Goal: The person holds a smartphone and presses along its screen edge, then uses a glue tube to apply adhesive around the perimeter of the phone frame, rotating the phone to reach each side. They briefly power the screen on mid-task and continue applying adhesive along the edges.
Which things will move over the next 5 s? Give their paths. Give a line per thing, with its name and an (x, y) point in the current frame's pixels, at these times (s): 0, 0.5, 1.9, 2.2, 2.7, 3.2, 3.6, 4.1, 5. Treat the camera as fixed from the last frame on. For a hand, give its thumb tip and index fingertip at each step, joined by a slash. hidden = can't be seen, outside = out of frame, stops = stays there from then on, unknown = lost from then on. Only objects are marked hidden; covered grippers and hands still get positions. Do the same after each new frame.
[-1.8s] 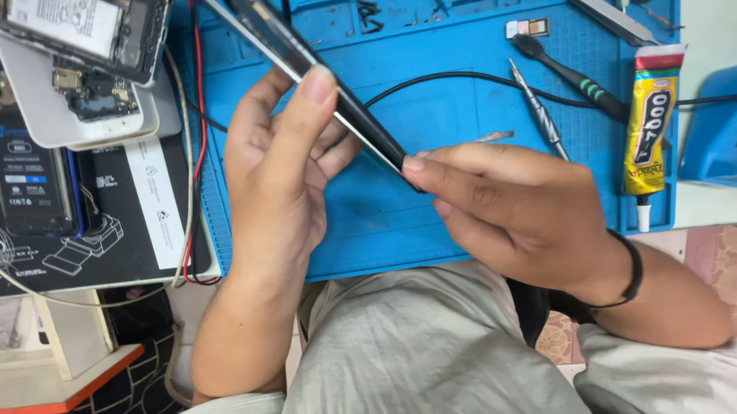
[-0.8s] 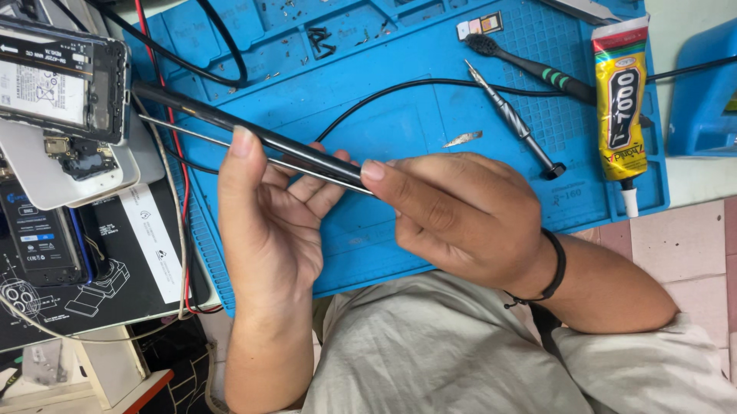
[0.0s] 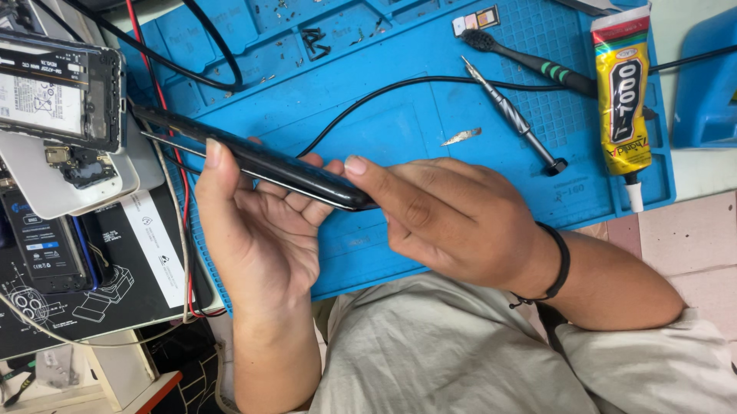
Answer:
black smartphone: (258, 160) (310, 194) (273, 211) (265, 197) (236, 195) (219, 184) (169, 139) (128, 145) (189, 181)
left hand: (205, 155)/(262, 146) (250, 190)/(304, 167) (317, 255)/(215, 144) (311, 246)/(255, 175) (282, 250)/(234, 189) (257, 227)/(151, 126) (222, 167)/(132, 110) (159, 164)/(109, 127) (197, 216)/(122, 125)
right hand: (389, 211)/(357, 167) (419, 240)/(390, 194) (397, 284)/(350, 188) (379, 266)/(340, 177) (353, 261)/(321, 173) (342, 258)/(311, 174) (271, 232)/(247, 160) (213, 214)/(181, 171) (243, 250)/(240, 172)

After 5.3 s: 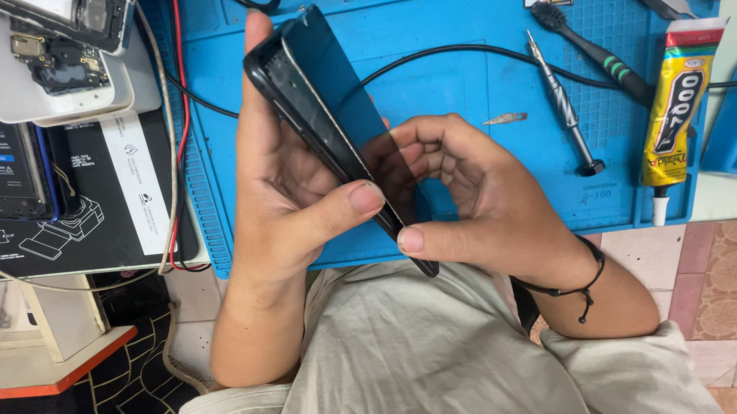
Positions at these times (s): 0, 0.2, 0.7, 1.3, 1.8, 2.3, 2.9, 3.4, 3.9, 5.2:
black smartphone: (343, 136) (340, 139) (296, 158) (298, 206) (368, 214) (381, 232) (411, 221) (385, 225) (407, 246) (453, 246)
left hand: (373, 188)/(257, 25) (372, 190)/(254, 33) (281, 174)/(217, 76) (293, 265)/(200, 107) (313, 229)/(267, 96) (327, 272)/(302, 103) (362, 262)/(331, 93) (367, 265)/(338, 122) (391, 285)/(359, 140) (449, 277)/(359, 148)
right hand: (404, 241)/(390, 138) (398, 236)/(388, 140) (418, 251)/(444, 173) (457, 324)/(486, 302) (496, 314)/(539, 274) (510, 339)/(557, 281) (541, 326)/(594, 275) (512, 308)/(555, 309) (549, 331)/(575, 281) (562, 313)/(600, 302)

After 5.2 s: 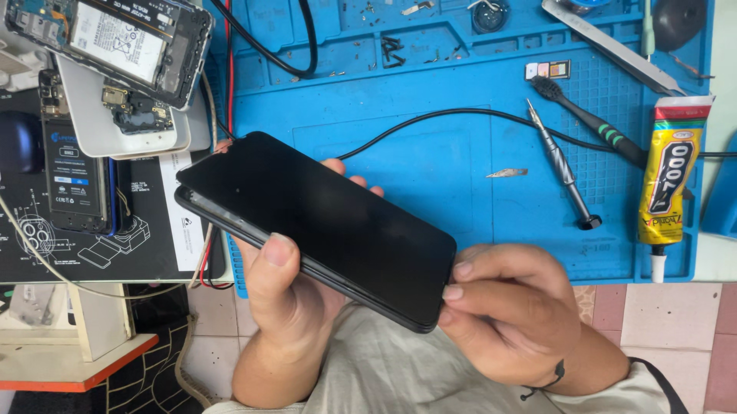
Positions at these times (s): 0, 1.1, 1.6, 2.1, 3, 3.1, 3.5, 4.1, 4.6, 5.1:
black smartphone: (322, 230) (284, 296) (303, 294) (300, 262) (288, 256) (283, 257) (283, 262) (292, 303) (340, 270) (359, 240)
left hand: (284, 242)/(257, 148) (164, 351)/(239, 230) (156, 331)/(275, 235) (336, 289)/(172, 255) (313, 271)/(224, 221) (306, 272)/(179, 243) (297, 286)/(178, 240) (341, 338)/(188, 307) (366, 305)/(257, 216) (377, 269)/(294, 170)
right hand: (436, 307)/(454, 293) (415, 304)/(438, 288) (407, 300)/(420, 287) (425, 313)/(444, 293) (543, 187)/(553, 171) (568, 174)/(569, 161) (610, 129)/(609, 112) (450, 321)/(443, 322) (439, 333)/(431, 259) (414, 306)/(391, 223)

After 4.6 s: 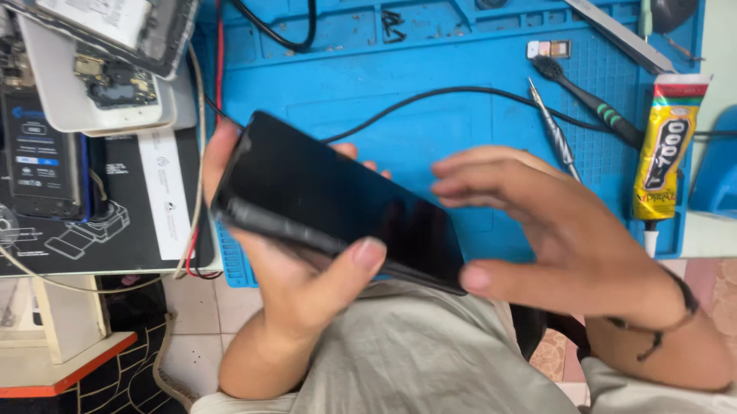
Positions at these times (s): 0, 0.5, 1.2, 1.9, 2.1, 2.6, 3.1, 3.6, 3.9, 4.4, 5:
black smartphone: (336, 207) (349, 179) (349, 186) (354, 203) (378, 246) (366, 253) (360, 292) (388, 222) (388, 214) (394, 207) (389, 207)
yellow T-7000 glue tube: (668, 154) (668, 154) (668, 154) (668, 154) (668, 154) (668, 154) (668, 154) (668, 154) (668, 154) (697, 150) (627, 244)
small white glue cap: (651, 243) (651, 243) (651, 243) (651, 243) (651, 243) (651, 243) (651, 243) (651, 243) (651, 243) (576, 254) (481, 269)
left hand: (371, 246)/(227, 141) (383, 203)/(274, 90) (403, 195)/(312, 89) (415, 225)/(313, 92) (424, 270)/(356, 110) (429, 211)/(463, 184) (437, 253)/(471, 239) (394, 294)/(406, 184) (396, 262)/(405, 171) (408, 268)/(408, 166) (563, 304)/(560, 275)
right hand: (461, 280)/(448, 192) (426, 253)/(396, 155) (437, 244)/(426, 156) (453, 261)/(430, 158) (487, 227)/(476, 159) (525, 205)/(520, 182) (499, 260)/(484, 225) (494, 271)/(489, 178) (494, 260)/(489, 165) (699, 190)/outside (686, 281)/(625, 249)

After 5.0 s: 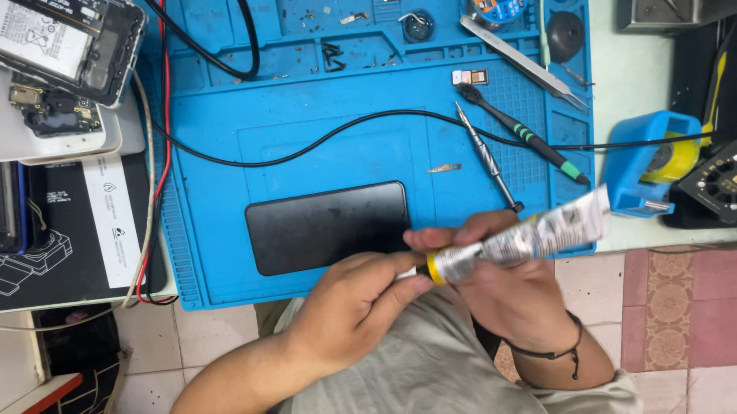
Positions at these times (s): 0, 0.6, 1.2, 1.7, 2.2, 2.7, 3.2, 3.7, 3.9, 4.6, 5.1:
black smartphone: (328, 227) (328, 227) (328, 227) (328, 227) (328, 227) (328, 227) (334, 223) (335, 221) (347, 206) (338, 192) (345, 214)
yellow T-7000 glue tube: (512, 241) (524, 263) (495, 253) (508, 211) (526, 297) (608, 145) (607, 155) (569, 128) stops
small white glue cap: (405, 275) (412, 293) (373, 267) (381, 244) (362, 161) (347, 95) stops
left hand: (430, 288)/(430, 265) (444, 306)/(439, 284) (388, 270)/(389, 253) (404, 225)/(414, 206) (398, 256)/(370, 269) (379, 76)/(363, 13) (344, 248)/(337, 150) (333, 240)/(329, 158) (346, 224)/(323, 139) (332, 199)/(250, 130) (336, 231)/(260, 122)
right hand: (508, 259)/(469, 239) (615, 245)/(541, 208) (577, 261)/(487, 220) (544, 187)/(483, 161) (573, 326)/(538, 321) (611, 144)/(574, 131) (571, 164)/(560, 158) (573, 136)/(619, 105) (471, 218)/(477, 182) (382, 206)/(398, 172) (319, 290)/(321, 149)

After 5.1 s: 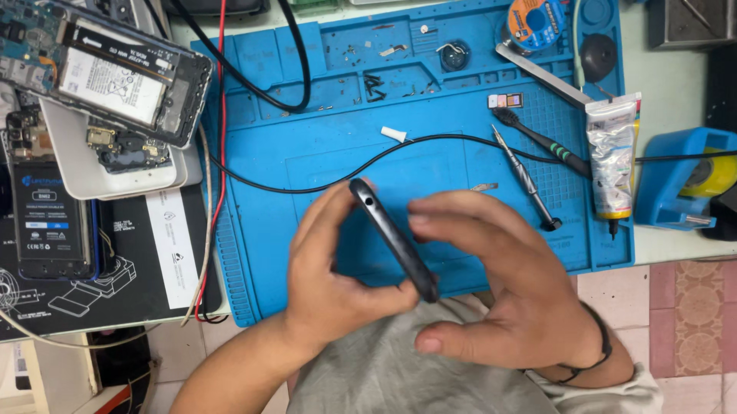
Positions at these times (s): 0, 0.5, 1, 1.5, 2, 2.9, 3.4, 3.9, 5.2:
black smartphone: (391, 239) (435, 278) (482, 253) (482, 258) (481, 262) (469, 270) (467, 278) (424, 284) (405, 290)
left hand: (420, 277)/(359, 186) (417, 317)/(386, 213) (416, 316)/(384, 245) (421, 336)/(403, 274) (420, 346)/(409, 272) (398, 342)/(380, 273) (424, 362)/(372, 202) (423, 369)/(369, 208) (384, 362)/(363, 256)
right hand: (425, 339)/(429, 219) (428, 339)/(382, 217) (427, 346)/(400, 200) (436, 344)/(406, 208) (440, 346)/(409, 209) (422, 338)/(408, 205) (421, 339)/(410, 211) (399, 339)/(390, 213) (391, 347)/(363, 229)

